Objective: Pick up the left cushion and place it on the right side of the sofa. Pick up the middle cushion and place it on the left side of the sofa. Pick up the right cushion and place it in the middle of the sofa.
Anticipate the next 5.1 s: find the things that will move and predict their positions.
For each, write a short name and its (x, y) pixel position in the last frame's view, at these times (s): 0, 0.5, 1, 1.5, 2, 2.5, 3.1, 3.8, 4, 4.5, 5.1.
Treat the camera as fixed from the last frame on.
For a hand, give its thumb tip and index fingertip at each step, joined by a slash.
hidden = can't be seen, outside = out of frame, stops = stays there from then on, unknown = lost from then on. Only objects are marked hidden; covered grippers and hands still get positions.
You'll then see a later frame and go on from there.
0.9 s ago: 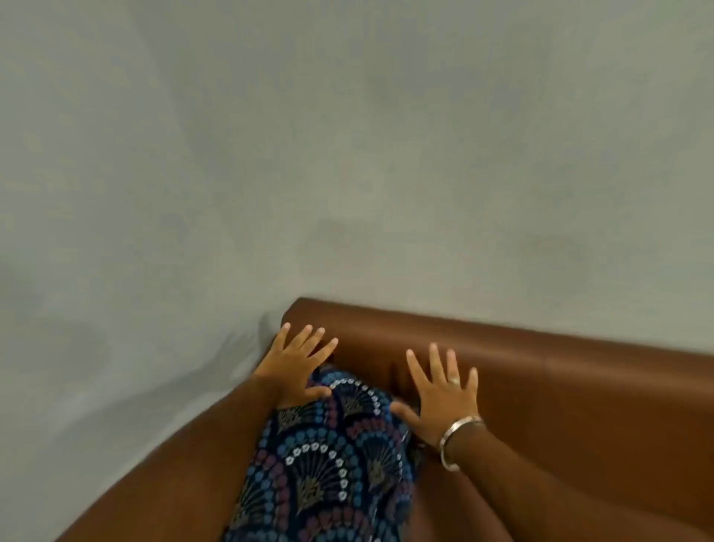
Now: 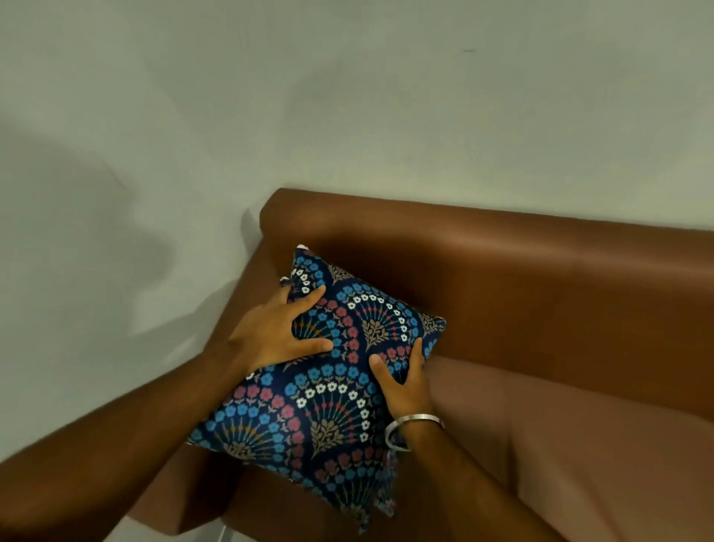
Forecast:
blue fan-patterned cushion: (326, 382) outside outside outside outside (707, 474) (707, 474) (707, 474) (707, 474) (707, 474) outside
blue fan-patterned cushion: hidden (380, 372) (380, 372) (330, 388) (325, 389) (531, 383) (555, 380) stops
blue fan-patterned cushion: hidden (425, 406) (425, 406) (425, 406) (425, 406) (425, 406) (425, 406) (327, 336) (322, 328) (327, 332) (473, 387)
left hand: (332, 342)/(322, 283) outside/(653, 361) outside (315, 334)/(296, 303) (306, 332)/(279, 305) (491, 362)/(440, 316) (388, 363)/(359, 337) (281, 314)/(244, 294) (275, 289)/(271, 288) (305, 331)/(273, 323) outside
right hand: (368, 354)/(418, 334) outside outside (366, 370)/(398, 341) (348, 360)/(403, 345) (599, 407)/(659, 377) (456, 422)/(485, 400) (355, 370)/(399, 345) (343, 335)/(366, 332) (397, 387)/(425, 355) outside

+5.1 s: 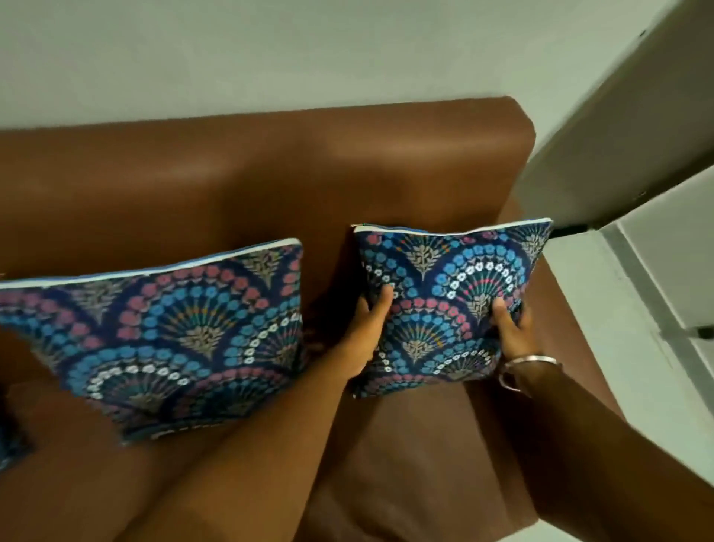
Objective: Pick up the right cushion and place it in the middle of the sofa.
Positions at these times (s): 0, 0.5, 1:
blue fan-patterned cushion: (444, 306) (449, 283) (400, 298)
blue fan-patterned cushion: (173, 344) (173, 344) (201, 336)
left hand: (396, 282)/(370, 287) (408, 267)/(385, 261) (39, 341)/(67, 334)
right hand: (489, 298)/(505, 287) (502, 279)/(517, 281) (253, 318)/(299, 294)

